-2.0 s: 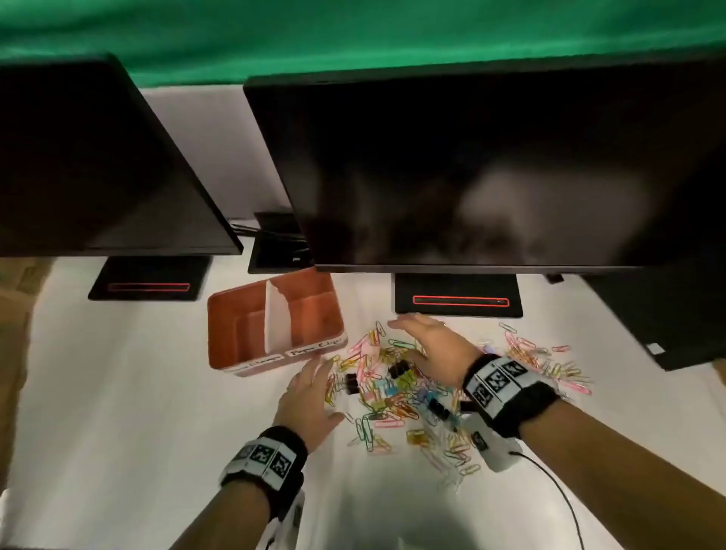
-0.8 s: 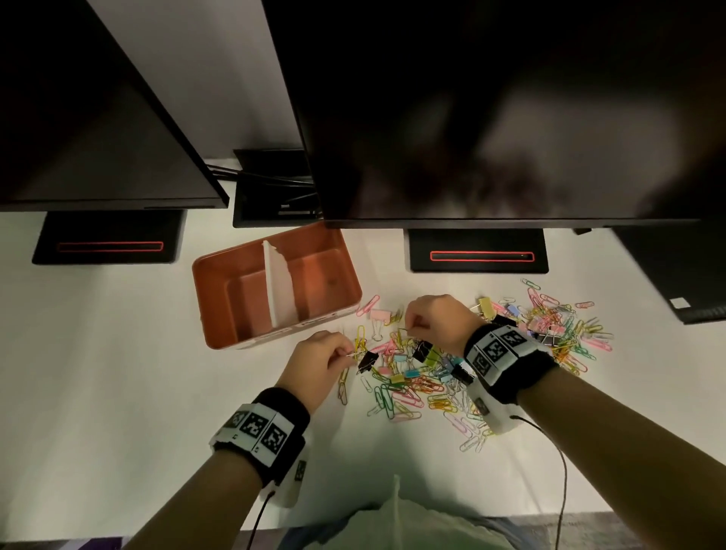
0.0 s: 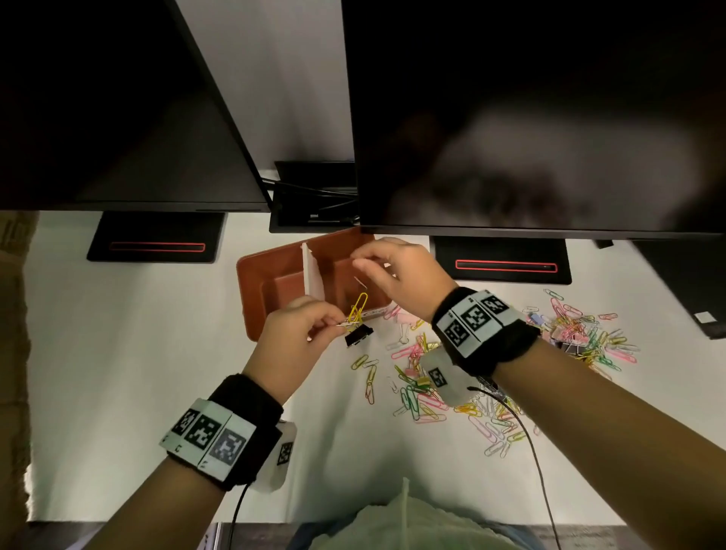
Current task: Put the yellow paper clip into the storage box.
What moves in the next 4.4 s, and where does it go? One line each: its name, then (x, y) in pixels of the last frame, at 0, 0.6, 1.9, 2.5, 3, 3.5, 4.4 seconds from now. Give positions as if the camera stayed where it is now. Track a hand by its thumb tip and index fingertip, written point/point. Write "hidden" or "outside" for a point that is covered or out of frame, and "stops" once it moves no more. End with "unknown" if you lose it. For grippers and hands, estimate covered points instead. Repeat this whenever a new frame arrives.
black binder clip: (357, 335) (395, 315) (394, 328) stops
yellow paper clips: (357, 307) (382, 296) (354, 261) stops
bunch of yellow paper clips: (363, 363) (363, 363) (364, 362) (370, 360) (374, 353) (379, 358) (389, 366)
left hand: (344, 328)/(346, 323) (343, 315)/(347, 307) (367, 370)/(369, 347) (361, 367)/(365, 361) (365, 360)/(368, 357) (393, 364)/(402, 355) (380, 373)/(381, 372)
right hand: (354, 265)/(350, 258) (383, 288)/(377, 286) (403, 313)/(397, 313) (430, 321)/(419, 302) (431, 317)/(422, 319) (418, 353)/(405, 357) (432, 359)/(420, 350)

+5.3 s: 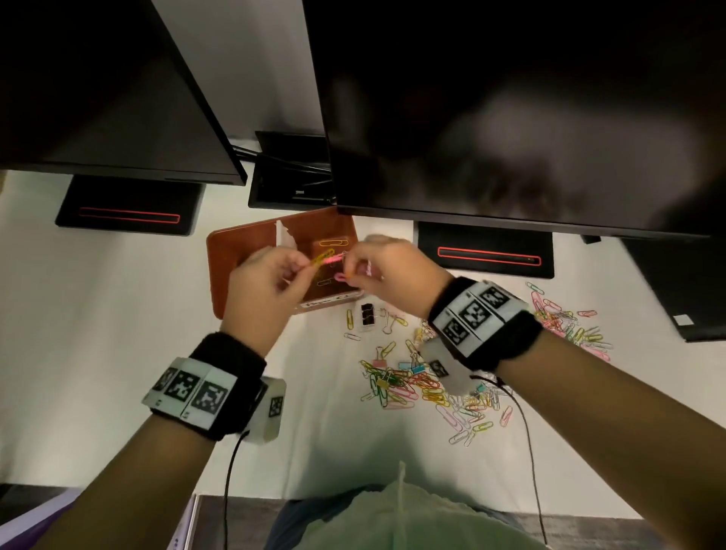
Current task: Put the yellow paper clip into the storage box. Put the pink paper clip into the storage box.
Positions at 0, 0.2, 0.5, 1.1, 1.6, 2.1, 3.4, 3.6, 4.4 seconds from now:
bunch of pink paper clips: (336, 263) (346, 249) (323, 253) stops
left hand: (314, 270)/(315, 269) (315, 270)/(307, 244) (351, 344)/(341, 313) (367, 337)/(369, 335) (365, 335)/(362, 326) (365, 335)/(362, 332) (359, 345)/(355, 335) (355, 351)/(352, 347) (370, 372)/(370, 355)
right hand: (350, 278)/(347, 276) (328, 254)/(324, 229) (412, 262)/(401, 245) (424, 293)/(408, 293) (420, 306)/(405, 295) (403, 322)/(409, 305) (420, 322)/(411, 327) (420, 329)/(411, 335) (388, 330)/(379, 331)

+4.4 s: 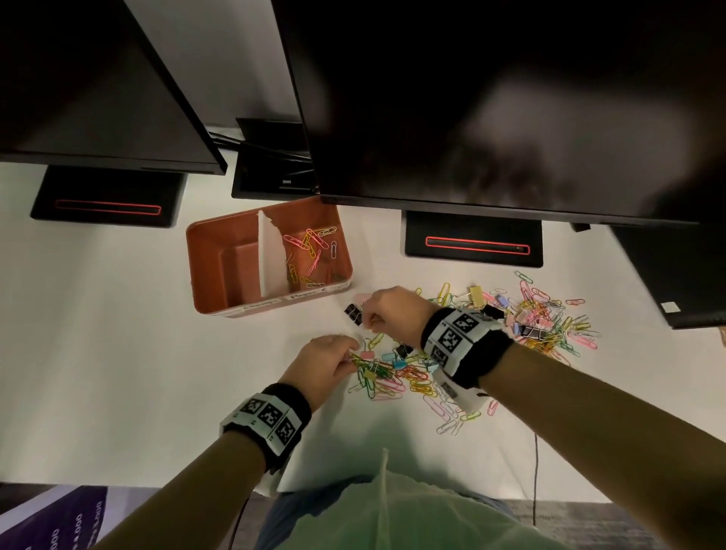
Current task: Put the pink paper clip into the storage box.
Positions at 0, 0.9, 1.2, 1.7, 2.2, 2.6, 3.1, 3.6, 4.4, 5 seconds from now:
small pink binder clip: (368, 355) (374, 340) stops
bunch of yellow and green paper clips: (354, 356) (361, 350) (356, 340) (299, 240) hidden hidden hidden hidden hidden hidden
bunch of green paper clips: hidden hidden hidden hidden hidden hidden hidden (374, 365) (360, 364) (366, 370)
bunch of mixed paper clips: hidden hidden hidden hidden hidden hidden hidden hidden (407, 373) (398, 350)
left hand: (357, 364)/(357, 346) (354, 347)/(349, 344) (355, 340)/(351, 342) (299, 253)/(296, 238) (343, 338)/(345, 328) (341, 354)/(340, 355) (362, 382)/(358, 378) (367, 364)/(363, 364) (352, 364)/(351, 361) (357, 373)/(359, 371)
right hand: (375, 321)/(366, 322) (384, 332)/(380, 334) (392, 322)/(387, 321) (309, 237)/(302, 214) (403, 339)/(395, 326) (423, 331)/(422, 327) (407, 341)/(388, 325) (399, 341)/(400, 338) (415, 381)/(413, 378) (408, 353)/(406, 346)

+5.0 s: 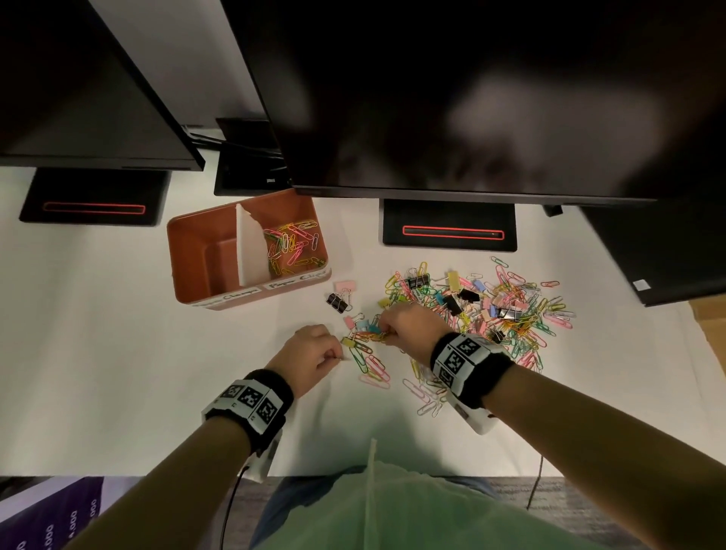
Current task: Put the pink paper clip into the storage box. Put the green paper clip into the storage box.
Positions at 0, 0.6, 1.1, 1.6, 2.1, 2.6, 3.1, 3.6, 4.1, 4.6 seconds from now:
bunch of green paper clips: (347, 356) (358, 352) (344, 336) (279, 257) hidden hidden hidden hidden hidden hidden
bunch of mixed paper clips: (378, 336) (383, 333) (364, 292) (298, 229) hidden hidden hidden hidden hidden hidden
left hand: (338, 359)/(340, 357) (352, 351)/(351, 345) (330, 341)/(330, 339) (293, 265)/(289, 235) (370, 354)/(360, 322) (371, 346)/(359, 306) (357, 335)/(356, 325) (333, 334)/(335, 331) (355, 327)/(353, 326) (327, 290)/(328, 285)
right hand: (387, 338)/(385, 331) (387, 333)/(387, 328) (362, 292)/(362, 287) (311, 228)/(305, 213) (416, 294)/(417, 286) (408, 293)/(386, 274) (398, 299)/(391, 301) (387, 288)/(384, 290) (390, 313)/(382, 309) (362, 265)/(359, 268)

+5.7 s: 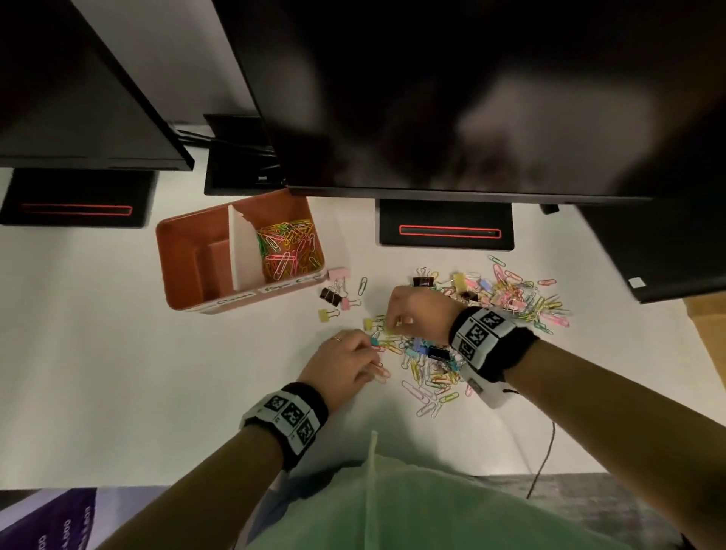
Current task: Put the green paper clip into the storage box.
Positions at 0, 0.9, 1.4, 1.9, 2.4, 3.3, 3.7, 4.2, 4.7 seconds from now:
small yellow binder clip: hidden (366, 326) (364, 329) (376, 307) (367, 303) stops
blue binder clip: (374, 341) (357, 337) stops
left hand: (374, 377)/(376, 362) (353, 347)/(353, 341) (350, 345)/(351, 339) (349, 346)/(350, 342) (346, 346)/(349, 340) (347, 345)/(350, 342) (349, 346)/(351, 342) (348, 346)/(352, 341) (343, 344)/(344, 340)
right hand: (394, 331)/(391, 329) (375, 338)/(372, 322) (372, 328)/(374, 325) (391, 312)/(392, 299) (397, 331)/(391, 325) (405, 324)/(390, 302) (387, 330)/(379, 307) (385, 322)/(377, 320) (380, 320)/(377, 323)

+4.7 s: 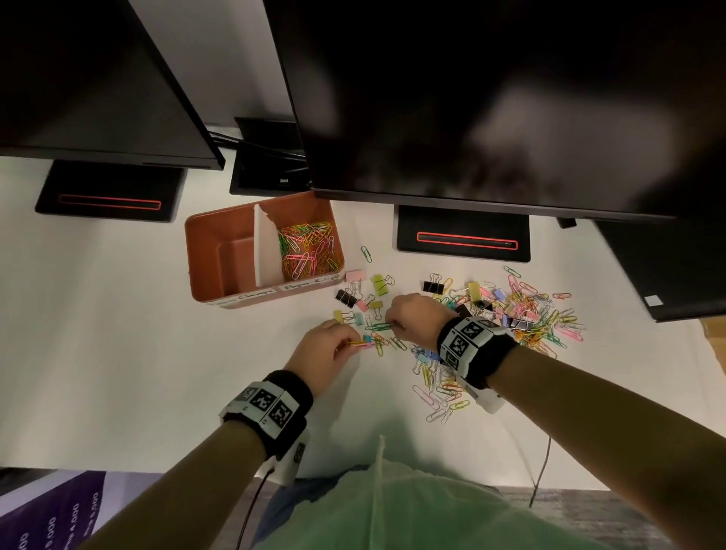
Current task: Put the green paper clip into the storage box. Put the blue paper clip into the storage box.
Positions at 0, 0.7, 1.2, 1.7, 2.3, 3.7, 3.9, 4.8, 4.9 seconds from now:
lime green binder clip: (380, 285) (380, 285) (380, 285) (380, 285) (415, 262) stops
blue binder clip: (368, 339) (368, 341) (368, 341) (368, 341) (370, 341) (346, 326) stops
left hand: (358, 345)/(359, 341) (321, 277)/(322, 261) (360, 338)/(370, 328) (363, 324)/(364, 316) (370, 344)/(377, 326) (385, 341)/(386, 339) (385, 344)/(384, 342) (398, 346)/(394, 350) (397, 347)/(394, 350)
right hand: (395, 323)/(391, 327) (346, 229)/(342, 223) (368, 254)/(359, 240) (376, 267)/(371, 262) (415, 275)/(411, 275) (415, 327)/(409, 329) (424, 309)/(418, 307) (440, 310)/(435, 315) (440, 311)/(433, 313)

